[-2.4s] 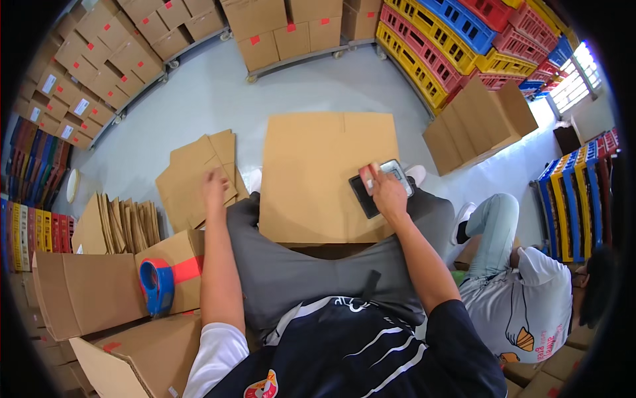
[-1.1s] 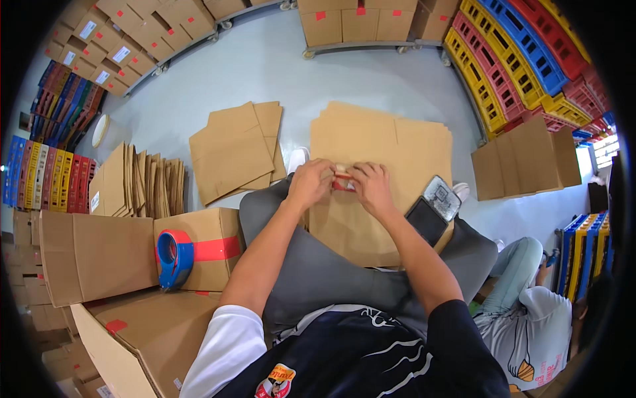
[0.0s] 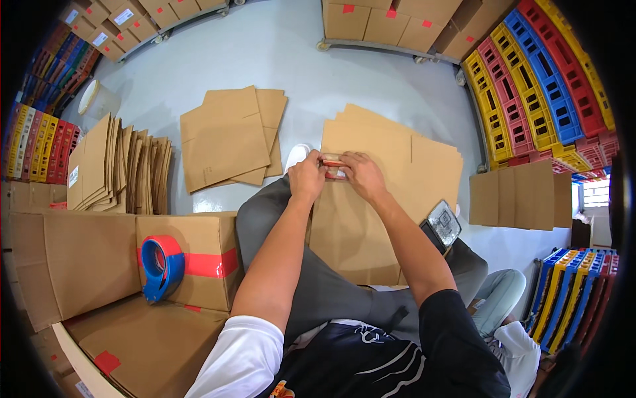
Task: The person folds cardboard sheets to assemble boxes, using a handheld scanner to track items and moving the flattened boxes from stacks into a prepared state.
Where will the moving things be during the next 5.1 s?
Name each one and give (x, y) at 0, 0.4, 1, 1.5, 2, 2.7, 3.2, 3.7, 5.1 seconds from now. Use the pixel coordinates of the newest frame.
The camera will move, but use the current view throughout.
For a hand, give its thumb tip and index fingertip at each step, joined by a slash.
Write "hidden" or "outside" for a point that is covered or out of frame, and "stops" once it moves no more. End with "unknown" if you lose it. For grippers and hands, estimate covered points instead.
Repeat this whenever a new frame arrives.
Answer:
red wooden-handled stamp: (335, 168) (335, 168) (333, 168) (330, 167) (327, 173) (321, 173) (317, 172) (326, 175) (431, 216)
flattened cardboard box: (383, 202) (383, 202) (383, 202) (383, 202) (383, 202) (383, 202) (383, 202) (383, 202) (365, 189)
left hand: (324, 167)/(321, 160) (324, 165)/(321, 158) (325, 168)/(321, 160) (324, 173)/(325, 156) (315, 166)/(313, 157) (314, 165)/(313, 161) (314, 165)/(313, 158) (315, 175)/(313, 163) (316, 196)/(301, 188)
right hand: (344, 167)/(343, 159) (344, 167)/(343, 157) (343, 168)/(341, 158) (341, 168)/(339, 161) (340, 176)/(335, 162) (330, 169)/(330, 163) (325, 168)/(327, 167) (334, 174)/(332, 167) (433, 230)/(434, 227)

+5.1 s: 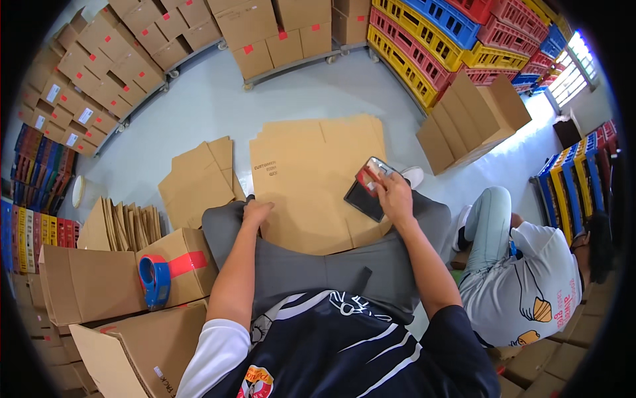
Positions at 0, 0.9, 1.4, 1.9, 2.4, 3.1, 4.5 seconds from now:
red wooden-handled stamp: (370, 178) (374, 202) (376, 201) (375, 192) (371, 200) (362, 205) (272, 166)
open black ink pad: (371, 193) (383, 188) (388, 187) (377, 192) stops
flattened cardboard box: (319, 185) (227, 113) (185, 156) (196, 182) stops
left hand: (274, 203)/(264, 203) (187, 148)/(183, 147) (149, 183)/(154, 202) (157, 164)/(164, 176) (270, 173)/(270, 173) (302, 150)/(290, 134) (263, 168)/(260, 159)
right hand: (377, 189)/(380, 187) (378, 205)/(385, 204) (383, 201)/(388, 204) (380, 193)/(386, 195) (380, 197)/(385, 198) (369, 211)/(373, 209) (280, 164)/(282, 152)

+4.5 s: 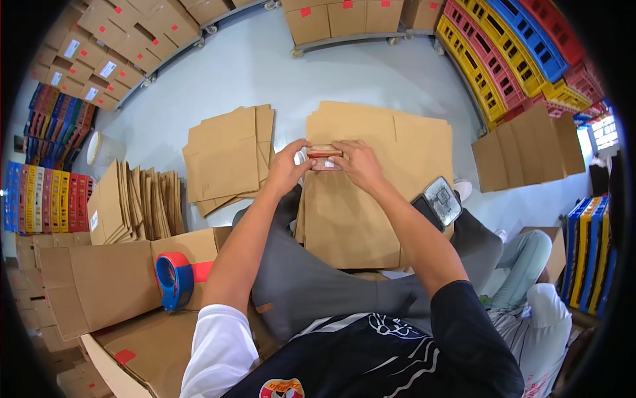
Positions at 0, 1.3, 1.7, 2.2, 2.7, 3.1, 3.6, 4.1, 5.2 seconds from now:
red wooden-handled stamp: (324, 158) (326, 158) (326, 159) (336, 157) stops
left hand: (314, 159)/(311, 147) (316, 158)/(312, 152) (319, 160)/(314, 153) (328, 162)/(326, 152) (329, 162)/(328, 156) (331, 157)/(329, 149) (327, 159)/(325, 151) (329, 152)/(327, 151) (326, 148)/(324, 148)
right hand: (336, 159)/(338, 144) (335, 158)/(337, 144) (337, 158)/(338, 144) (341, 162)/(338, 146) (348, 166)/(347, 154) (349, 165)/(347, 152) (349, 163)/(345, 143) (349, 161)/(343, 146) (335, 157)/(332, 153)

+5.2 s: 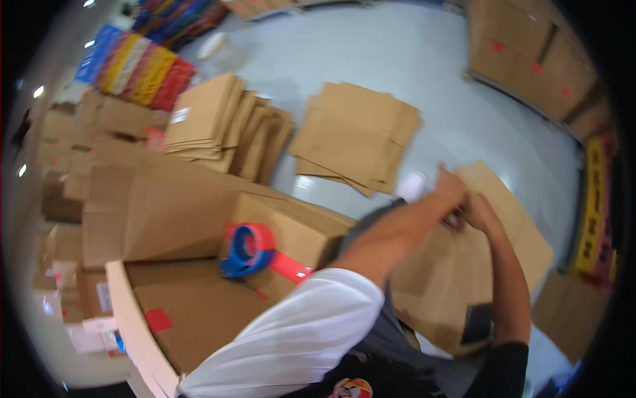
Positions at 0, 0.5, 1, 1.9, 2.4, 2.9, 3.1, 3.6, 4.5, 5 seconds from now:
red wooden-handled stamp: (454, 217) (470, 214) (500, 305) (484, 305) (479, 304) (497, 299) (482, 306) (481, 310) (452, 237) (454, 220)
open black ink pad: (479, 323) (479, 323) (479, 323) (493, 317) (491, 323) stops
flattened cardboard box: (469, 261) (469, 261) (466, 254) (481, 197) (358, 67) (366, 146) stops
left hand: (450, 197)/(447, 194) (433, 208)/(421, 184) (427, 229)/(412, 213) (419, 170)/(418, 171) (304, 102)/(304, 112) (320, 109)/(306, 124) (363, 113)/(338, 116) (435, 210)/(427, 198) (446, 233)/(450, 226) (447, 214)/(447, 207)
right hand: (454, 213)/(453, 207) (477, 224)/(481, 225) (496, 318)/(501, 314) (483, 314)/(489, 312) (483, 315)/(486, 314) (494, 309)/(497, 310) (486, 311)/(489, 311) (481, 315)/(485, 315) (460, 245)/(467, 234) (463, 226)/(470, 214)

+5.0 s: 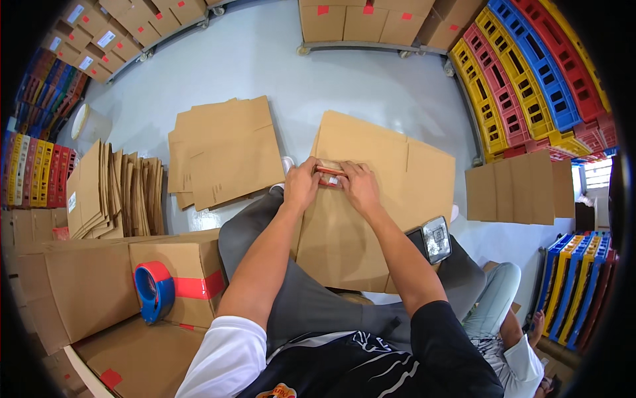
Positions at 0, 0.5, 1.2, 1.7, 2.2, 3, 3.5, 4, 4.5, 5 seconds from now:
red wooden-handled stamp: (330, 175) (329, 174) (341, 175) (336, 178) (320, 177) (343, 164) (439, 224) (409, 215) (404, 233) (408, 231)
flattened cardboard box: (374, 201) (374, 201) (374, 201) (374, 201) (374, 201) (374, 201) (368, 203) (365, 198) (366, 195) (354, 167)
left hand: (319, 173)/(317, 167) (319, 171)/(316, 166) (327, 168)/(325, 164) (328, 166)/(326, 163) (314, 169)/(313, 166) (313, 178)/(295, 154) (313, 211)/(305, 200) (310, 201)/(303, 207) (308, 199)/(310, 203) (285, 164)/(288, 168)
right hand: (341, 176)/(344, 163) (341, 176)/(342, 163) (345, 180)/(348, 168) (340, 182)/(339, 173) (331, 180)/(331, 175) (358, 175)/(357, 170) (440, 231)/(443, 225) (410, 238)/(418, 225) (408, 243)/(414, 228) (415, 243)/(417, 236)

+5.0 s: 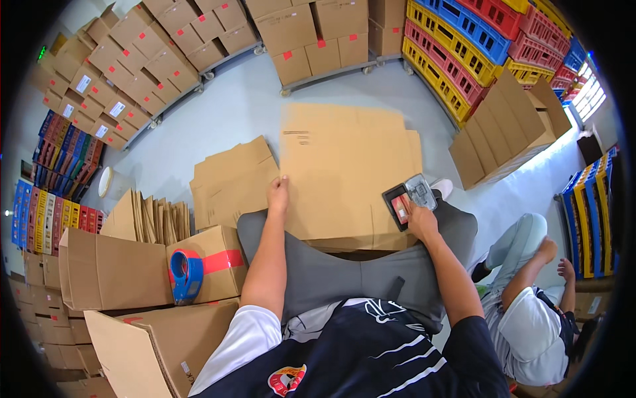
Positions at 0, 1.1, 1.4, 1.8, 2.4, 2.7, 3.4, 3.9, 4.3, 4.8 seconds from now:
red wooden-handled stamp: (401, 207) (396, 200) (395, 201) (370, 202) (317, 167) stops
flattened cardboard box: (345, 171) (238, 182) stops
left hand: (285, 176)/(289, 180) (218, 184)/(220, 192) (221, 178)/(224, 183) (339, 198)/(340, 182) (310, 166)/(308, 161) stops
right hand: (411, 215)/(412, 209) (405, 205)/(407, 196) (407, 210)/(410, 201) (380, 206)/(379, 194) (326, 169)/(327, 157) (326, 165)/(327, 156) (325, 165)/(325, 156) (327, 175)/(329, 165) (328, 172)/(329, 168) (326, 170)/(331, 163)

